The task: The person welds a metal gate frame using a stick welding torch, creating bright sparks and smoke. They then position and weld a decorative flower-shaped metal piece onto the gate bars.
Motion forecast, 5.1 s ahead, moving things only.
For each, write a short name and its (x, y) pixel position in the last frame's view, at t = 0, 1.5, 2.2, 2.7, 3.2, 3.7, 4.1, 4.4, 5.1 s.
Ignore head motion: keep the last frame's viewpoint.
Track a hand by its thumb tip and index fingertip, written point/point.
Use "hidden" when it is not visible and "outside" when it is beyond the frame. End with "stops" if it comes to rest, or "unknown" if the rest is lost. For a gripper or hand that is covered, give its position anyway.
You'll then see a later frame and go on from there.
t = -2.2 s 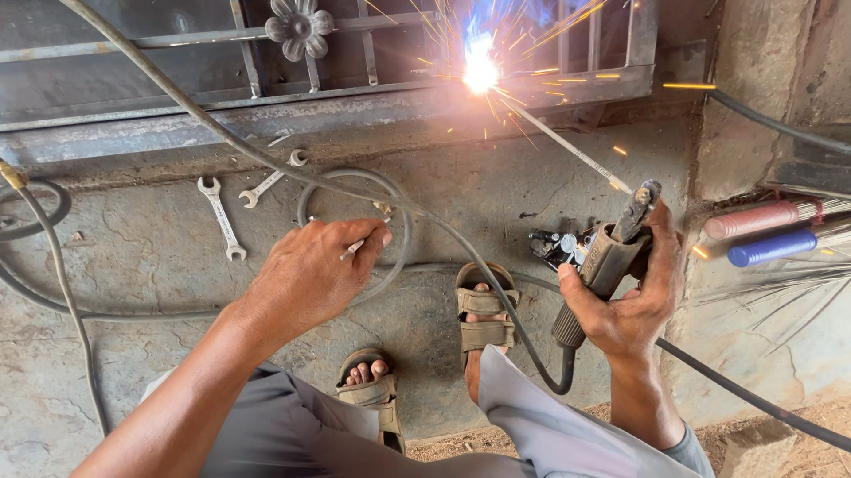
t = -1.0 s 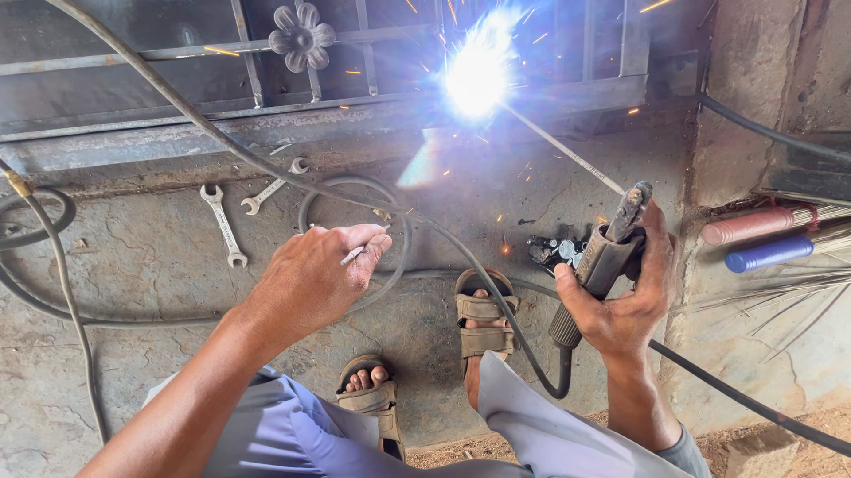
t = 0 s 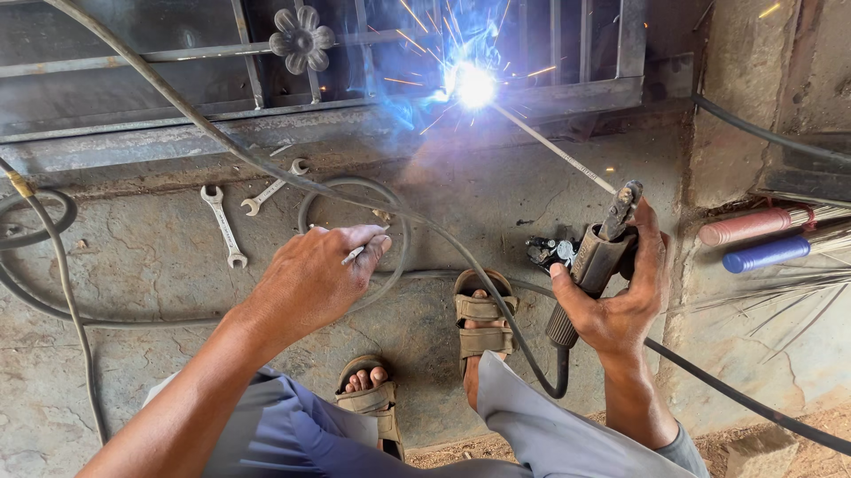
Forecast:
stick welding torch (electrode holder): (597, 268) (592, 259) (586, 257) (586, 256) (585, 256) (585, 253) (582, 251) stops
right hand: (560, 268)/(643, 202) (562, 262)/(643, 198) (554, 258)/(633, 192) (554, 259)/(635, 193) (555, 258)/(636, 191) (555, 257)/(636, 190) (552, 254)/(629, 190) (551, 252)/(628, 187) (547, 250)/(622, 187)

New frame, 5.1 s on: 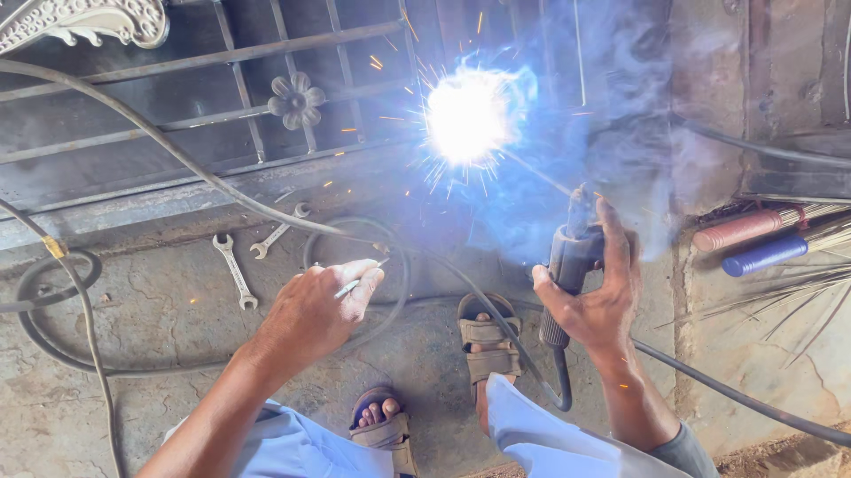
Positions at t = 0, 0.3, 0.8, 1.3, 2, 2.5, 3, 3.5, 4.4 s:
stick welding torch (electrode holder): (570, 266) (571, 264) (572, 262) (572, 261) (573, 262) (571, 261) (570, 257) (573, 255) (628, 245)
spare welding rod: (351, 285) (352, 285) (355, 285) (356, 284) (354, 284) (351, 285) (348, 286) (346, 285) (319, 292)
left hand: (378, 275)/(379, 268) (377, 279)/(375, 266) (382, 274)/(380, 261) (382, 276)/(380, 266) (378, 276)/(380, 271) (374, 279)/(376, 268) (372, 278)/(374, 269) (371, 276)/(373, 270) (331, 310)/(351, 285)
right hand: (543, 269)/(605, 203) (542, 270)/(607, 202) (547, 265)/(608, 198) (548, 264)/(609, 197) (547, 265)/(611, 198) (546, 265)/(607, 196) (547, 263)/(608, 195) (555, 254)/(626, 194) (604, 246)/(686, 199)

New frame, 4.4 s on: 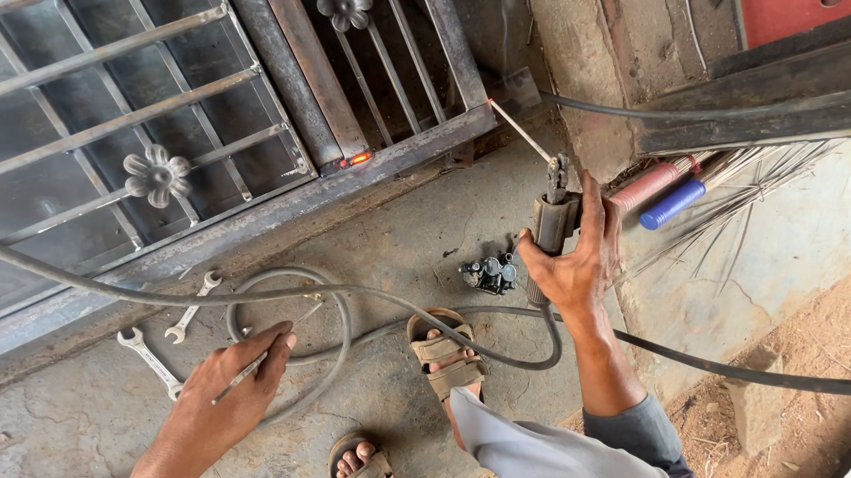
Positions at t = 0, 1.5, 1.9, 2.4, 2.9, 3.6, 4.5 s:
left hand: (278, 373)/(293, 342) (290, 346)/(288, 330) (284, 360)/(292, 329) (287, 356)/(293, 328) (295, 345)/(290, 323) (289, 346)/(287, 325) (291, 346)/(286, 331)
right hand: (531, 234)/(589, 174) (525, 232)/(587, 170) (526, 232)/(585, 169) (525, 230)/(583, 167) (523, 229)/(583, 166) (523, 228)/(580, 164) (521, 227)/(575, 162)

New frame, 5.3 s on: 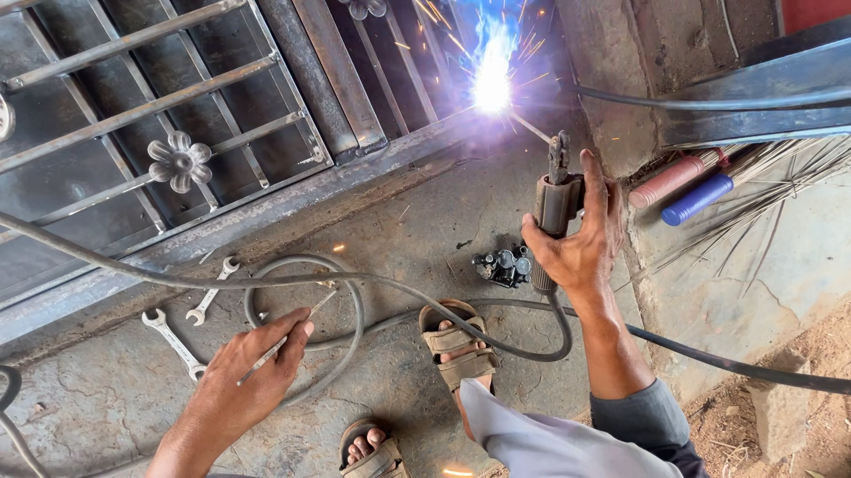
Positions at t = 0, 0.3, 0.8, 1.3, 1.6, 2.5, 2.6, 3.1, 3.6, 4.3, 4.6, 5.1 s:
stick welding torch (electrode holder): (555, 212) (552, 211) (550, 212) (549, 210) (590, 217) (580, 299) (566, 290) (339, 281) (455, 160) (570, 39) (543, 57) (559, 41)
spare welding rod: (282, 341) (283, 340) (283, 342) (283, 342) (299, 333) hidden hidden hidden hidden hidden hidden (285, 158)
flower-shaped metal ornament: (364, 4) (364, 4) (364, 4) (364, 4) (364, 4) (364, 4) (364, 4) (364, 4) (364, 4) (364, 4) (367, 52) (387, 5)
left hand: (310, 331)/(304, 316) (307, 339)/(303, 314) (304, 351)/(304, 318) (309, 336)/(303, 321) (333, 306)/(331, 308) (593, 283)/(595, 273) (598, 284)/(598, 275) (401, 238)/(401, 235) (255, 299)/(265, 308) (333, 40)/(326, 30) (338, 65)/(330, 66) (374, 44)/(363, 42)
right hand: (534, 218)/(588, 154) (531, 218)/(587, 153) (532, 218)/(585, 153) (530, 217)/(583, 152) (559, 210)/(636, 157) (547, 266)/(596, 212) (491, 250)/(522, 185) (388, 183)/(377, 64) (676, 90)/outside (547, 70)/(562, 1) (533, 72)/(537, 26) (412, 49)/(409, 20)

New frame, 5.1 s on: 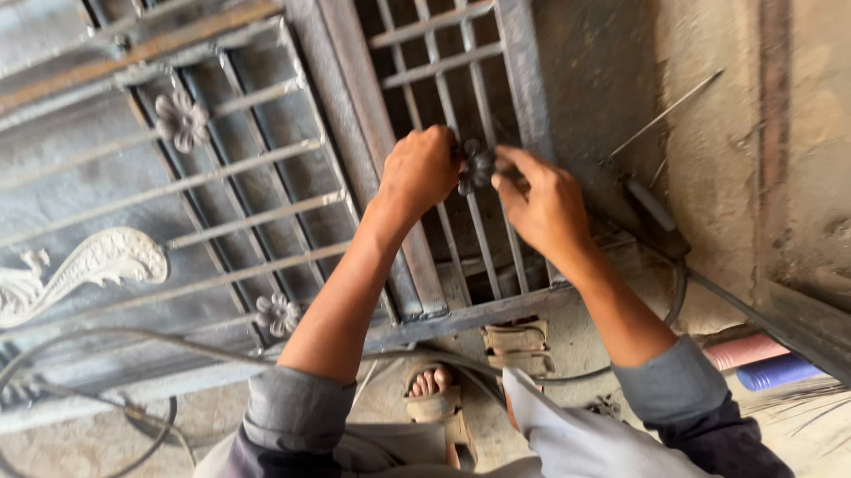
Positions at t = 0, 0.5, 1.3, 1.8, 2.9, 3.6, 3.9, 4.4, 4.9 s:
flower-shaped metal ornament: (476, 166) (474, 182) (471, 181) (469, 181) (470, 183) (471, 181) (474, 181) (475, 184) (476, 190)
left hand: (463, 159)/(453, 154) (463, 178)/(451, 175) (455, 161)/(457, 157) (446, 163)/(455, 156) (454, 168)/(455, 159) (459, 164)/(461, 153) (463, 163)/(461, 153) (461, 170)/(462, 161) (459, 183)/(452, 176)
right hand: (498, 181)/(501, 149) (489, 175)/(493, 162) (498, 171)/(499, 161) (496, 170)/(498, 161) (497, 172)/(498, 162) (500, 172)/(501, 162) (505, 171)/(506, 163) (505, 173)/(507, 166) (496, 170)/(499, 157)

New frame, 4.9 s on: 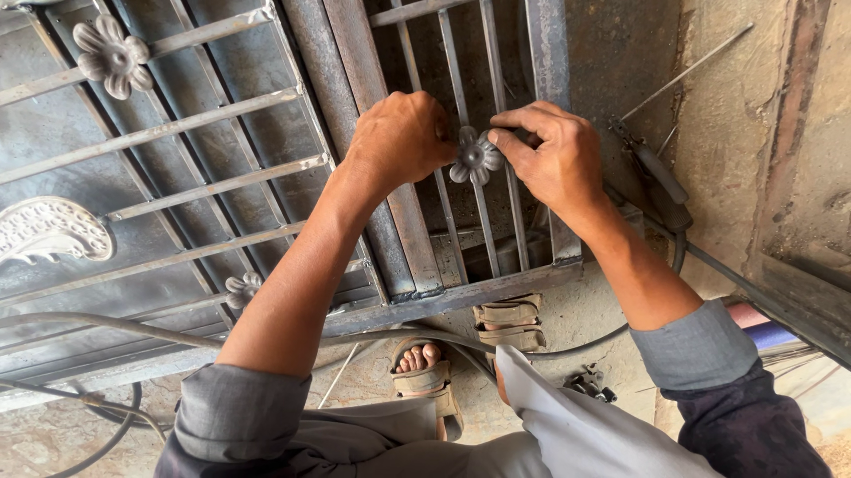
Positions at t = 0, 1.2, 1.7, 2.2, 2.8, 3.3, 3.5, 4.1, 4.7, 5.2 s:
stick welding torch (electrode holder): (660, 186) (660, 186) (660, 186) (660, 186) (660, 186) (660, 186) (660, 186) (660, 186) (695, 174) (624, 343)
flower-shaped metal ornament: (475, 155) (473, 150) (478, 145) (478, 153) (476, 162) (471, 161) (465, 161) (444, 157) (447, 155) (435, 151)
left hand: (450, 146)/(442, 137) (444, 136)/(438, 128) (450, 132)/(444, 128) (447, 143)/(442, 134) (450, 153)/(445, 144) (451, 154)/(439, 143) (444, 153)/(432, 146) (416, 147)/(414, 148) (426, 146)/(420, 144) (408, 138)/(403, 139)
right hand: (493, 133)/(497, 118) (497, 135)/(498, 120) (507, 133)/(506, 114) (508, 140)/(505, 128) (504, 147)/(500, 134) (496, 146)/(494, 132) (519, 138)/(521, 121) (666, 201)/(670, 141) (647, 181)/(677, 176) (622, 343)/(581, 339)

